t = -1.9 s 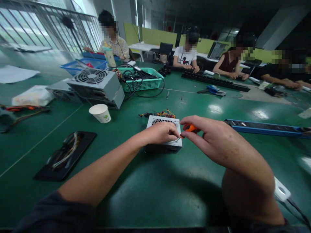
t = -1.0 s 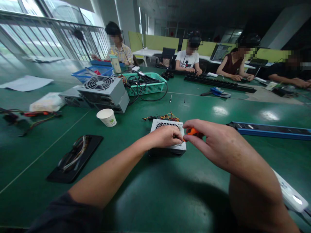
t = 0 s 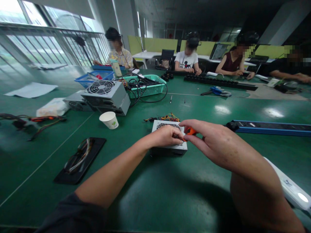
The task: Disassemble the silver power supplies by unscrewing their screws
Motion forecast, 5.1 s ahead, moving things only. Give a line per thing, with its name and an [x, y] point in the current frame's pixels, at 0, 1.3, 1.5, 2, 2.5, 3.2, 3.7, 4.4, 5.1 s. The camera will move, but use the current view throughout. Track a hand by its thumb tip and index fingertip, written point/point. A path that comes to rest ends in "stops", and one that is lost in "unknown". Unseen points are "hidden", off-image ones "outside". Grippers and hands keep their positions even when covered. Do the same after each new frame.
silver power supply with honeycomb grille: [169, 138] [168, 137] [168, 136] [175, 136] [176, 137] [177, 137] [177, 137] [173, 143] [172, 146]
orange and black screwdriver: [189, 133] [202, 115] [194, 122] [190, 126] [202, 119] [190, 123] [189, 124] [200, 115] [208, 104]
left hand: [182, 143]/[183, 144] [162, 121]/[158, 116] [161, 125]/[159, 122] [166, 129]/[163, 125] [148, 144]/[151, 143] [150, 142]/[150, 143] [169, 110]/[171, 115] [171, 121]/[172, 124] [186, 126]/[186, 127]
right hand: [188, 136]/[179, 129] [200, 116]/[193, 109] [193, 122]/[188, 119] [186, 127]/[184, 126] [198, 121]/[193, 112] [189, 125]/[185, 122] [186, 126]/[183, 123] [193, 113]/[191, 108] [202, 105]/[202, 89]

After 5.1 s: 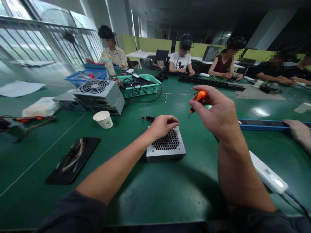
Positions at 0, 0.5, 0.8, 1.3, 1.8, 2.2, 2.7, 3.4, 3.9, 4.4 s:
orange and black screwdriver: [196, 102] [191, 100] [190, 101] [188, 103] [187, 106] [179, 110] stops
right hand: [191, 103]/[191, 89] [189, 98]/[191, 85] [188, 101]/[189, 91] [185, 104]/[186, 94] [190, 108]/[183, 94] [180, 111]/[173, 100] [178, 112]/[173, 103] [177, 111]/[173, 101] [176, 111]/[173, 100] [177, 110]/[171, 99]

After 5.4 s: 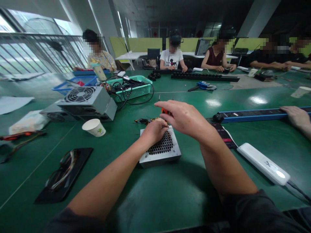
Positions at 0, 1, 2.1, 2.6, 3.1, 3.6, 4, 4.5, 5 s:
right hand: [163, 114]/[156, 105] [164, 115]/[158, 105] [165, 115]/[156, 108] [172, 109]/[161, 101] [166, 112]/[161, 105] [163, 113]/[158, 104] [164, 113]/[160, 105] [161, 116]/[152, 108] [157, 115]/[150, 106]

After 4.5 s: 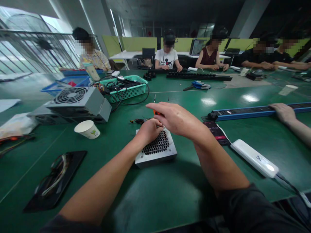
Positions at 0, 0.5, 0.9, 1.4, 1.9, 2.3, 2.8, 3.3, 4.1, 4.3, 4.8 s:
orange and black screwdriver: [157, 114] [154, 114] [155, 111] [156, 112] [158, 114] [157, 115] [159, 113] [166, 107] [163, 110] [163, 110] [166, 113]
left hand: [161, 127]/[161, 132] [161, 127]/[163, 127] [162, 127]/[163, 128] [162, 127]/[162, 130] [162, 128]/[163, 130] [161, 127]/[164, 129] [162, 127]/[163, 129] [164, 128]/[165, 127] [160, 124]/[161, 125] [159, 124]/[161, 125] [160, 124]/[163, 124]
right hand: [156, 115]/[147, 107] [151, 114]/[144, 105] [151, 114]/[147, 106] [150, 116]/[148, 109] [154, 116]/[148, 109] [153, 117]/[146, 112] [157, 115]/[146, 108] [165, 105]/[158, 95] [160, 111]/[159, 105] [160, 111]/[158, 105] [161, 113]/[163, 111]

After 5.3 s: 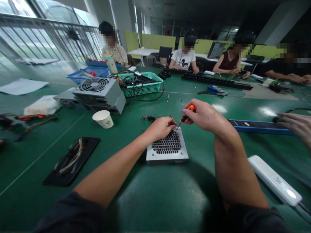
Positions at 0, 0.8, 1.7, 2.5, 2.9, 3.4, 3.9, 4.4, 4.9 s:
right hand: [183, 111]/[185, 112] [178, 113]/[181, 113] [180, 110]/[183, 111] [180, 114]/[182, 116] [177, 115]/[179, 116] [178, 115]/[180, 115] [181, 118]/[182, 116] [181, 117]/[183, 115] [182, 116]/[186, 116]

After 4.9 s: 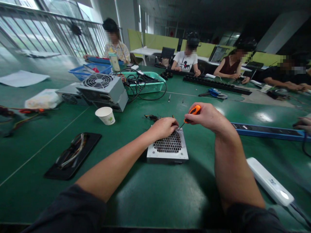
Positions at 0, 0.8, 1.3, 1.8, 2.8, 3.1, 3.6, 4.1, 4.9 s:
orange and black screwdriver: [190, 115] [190, 114] [193, 113] [197, 109] [194, 111] [192, 114] [189, 113] [186, 115] [185, 113]
right hand: [185, 116]/[188, 116] [184, 115]/[188, 114] [186, 114]/[191, 113] [192, 111]/[196, 102] [190, 113]/[193, 106] [189, 116]/[188, 110] [186, 116]/[183, 103] [183, 117]/[179, 107] [181, 116]/[179, 102]

